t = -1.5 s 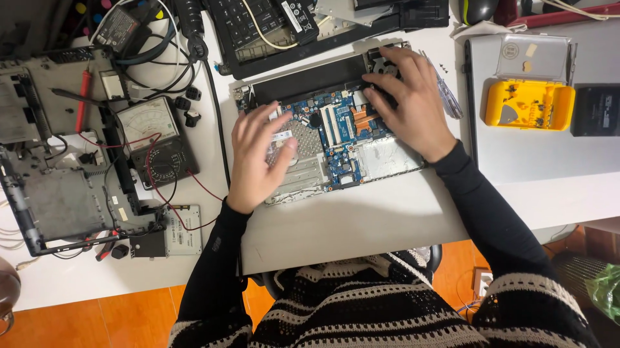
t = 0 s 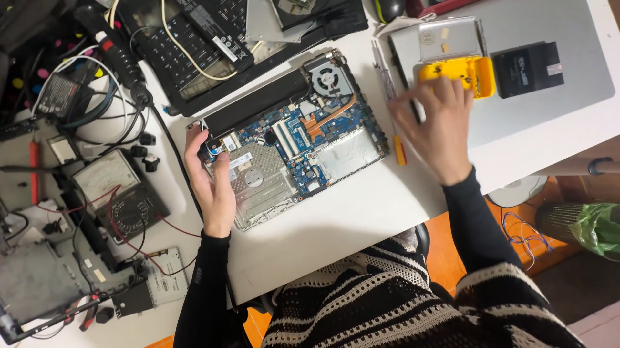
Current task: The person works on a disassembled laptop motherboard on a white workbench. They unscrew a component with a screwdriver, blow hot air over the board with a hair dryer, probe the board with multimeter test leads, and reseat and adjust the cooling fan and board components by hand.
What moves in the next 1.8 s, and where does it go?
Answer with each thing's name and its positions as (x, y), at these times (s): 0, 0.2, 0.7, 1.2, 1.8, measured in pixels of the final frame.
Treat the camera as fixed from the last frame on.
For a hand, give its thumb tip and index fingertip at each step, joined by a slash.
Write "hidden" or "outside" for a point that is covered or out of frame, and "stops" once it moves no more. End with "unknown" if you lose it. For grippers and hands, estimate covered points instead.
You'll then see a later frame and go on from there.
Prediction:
yellow and red handled screwdriver: (395, 135) (397, 134) (402, 130) (401, 134) (400, 147)
right hand: (389, 105)/(400, 100) (393, 137)/(410, 129) (400, 142)/(413, 137) (400, 146)/(415, 142) (387, 95)/(405, 91)

